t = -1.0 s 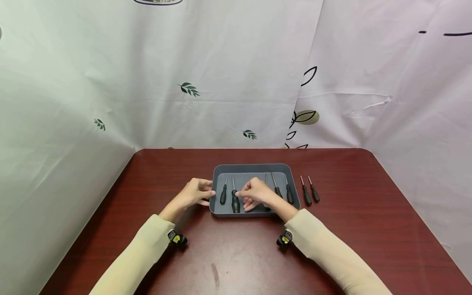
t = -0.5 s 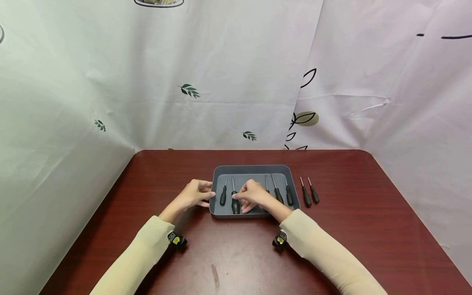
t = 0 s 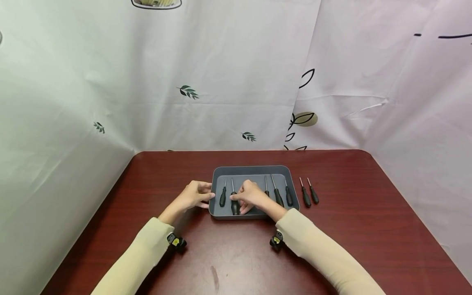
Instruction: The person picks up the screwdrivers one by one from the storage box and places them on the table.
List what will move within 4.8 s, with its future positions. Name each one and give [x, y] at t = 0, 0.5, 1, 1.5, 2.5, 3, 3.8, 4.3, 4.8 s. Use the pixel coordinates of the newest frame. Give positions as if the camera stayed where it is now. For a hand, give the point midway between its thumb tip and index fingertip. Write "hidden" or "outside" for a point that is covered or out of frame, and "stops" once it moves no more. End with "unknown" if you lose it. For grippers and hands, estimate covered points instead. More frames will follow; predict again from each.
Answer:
large black-handled screwdriver: [234, 201] [234, 201] [234, 200] [236, 199] [240, 197] [245, 194] [255, 192] [259, 192] [263, 191]
right hand: [229, 202] [230, 202] [230, 202] [232, 201] [235, 195] [241, 193] [253, 192] [256, 191] [261, 190]

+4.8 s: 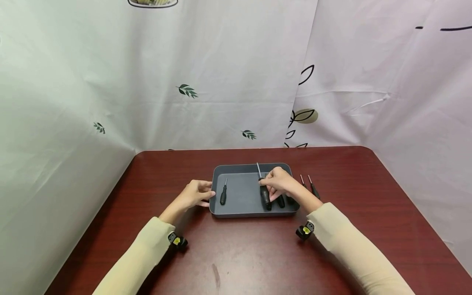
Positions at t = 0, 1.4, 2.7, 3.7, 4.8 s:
large black-handled screwdriver: [263, 189] [276, 187] [288, 185] [300, 184] [318, 182]
right hand: [262, 188] [273, 185] [284, 183] [297, 181] [315, 180]

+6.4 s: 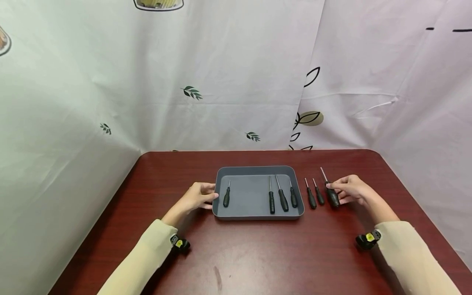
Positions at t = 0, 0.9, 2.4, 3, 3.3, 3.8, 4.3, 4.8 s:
right hand: [327, 189] [327, 190] [328, 187] [323, 181] [314, 178] [300, 177] [287, 179] [275, 183]

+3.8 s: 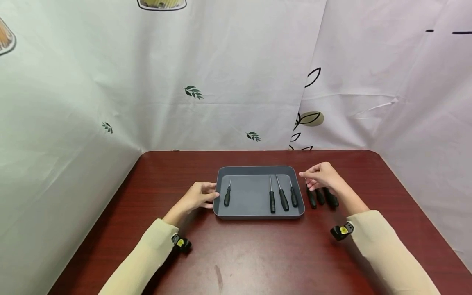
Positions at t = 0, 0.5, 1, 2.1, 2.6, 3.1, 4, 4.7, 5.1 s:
right hand: [300, 177] [287, 179] [276, 183] [260, 186] [255, 185] [247, 186] [236, 189] [228, 192] [224, 195]

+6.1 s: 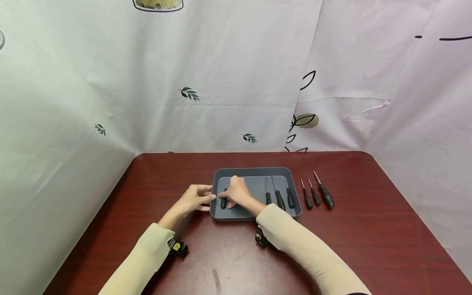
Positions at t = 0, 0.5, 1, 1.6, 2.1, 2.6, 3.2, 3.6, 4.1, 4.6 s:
small black-handled screwdriver: [224, 197] [225, 197] [227, 195] [233, 193] [237, 190] [242, 188] [253, 186] [261, 185] [266, 183] [273, 183]
right hand: [218, 198] [219, 198] [221, 195] [227, 191] [232, 188] [237, 188] [248, 185] [257, 184] [263, 181] [269, 179]

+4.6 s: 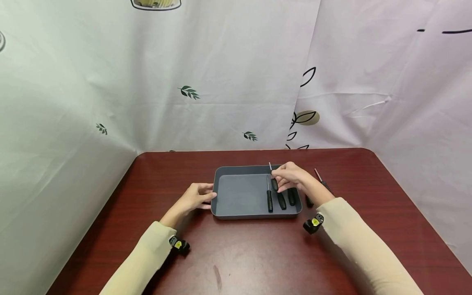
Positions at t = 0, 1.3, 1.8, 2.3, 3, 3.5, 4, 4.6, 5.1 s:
small black-handled screwdriver: [274, 180] [295, 181] [305, 180] [315, 180] [327, 182] [333, 182] [337, 185] stops
right hand: [270, 177] [292, 178] [302, 177] [312, 177] [325, 179] [331, 179] [335, 181] [337, 183] [336, 186]

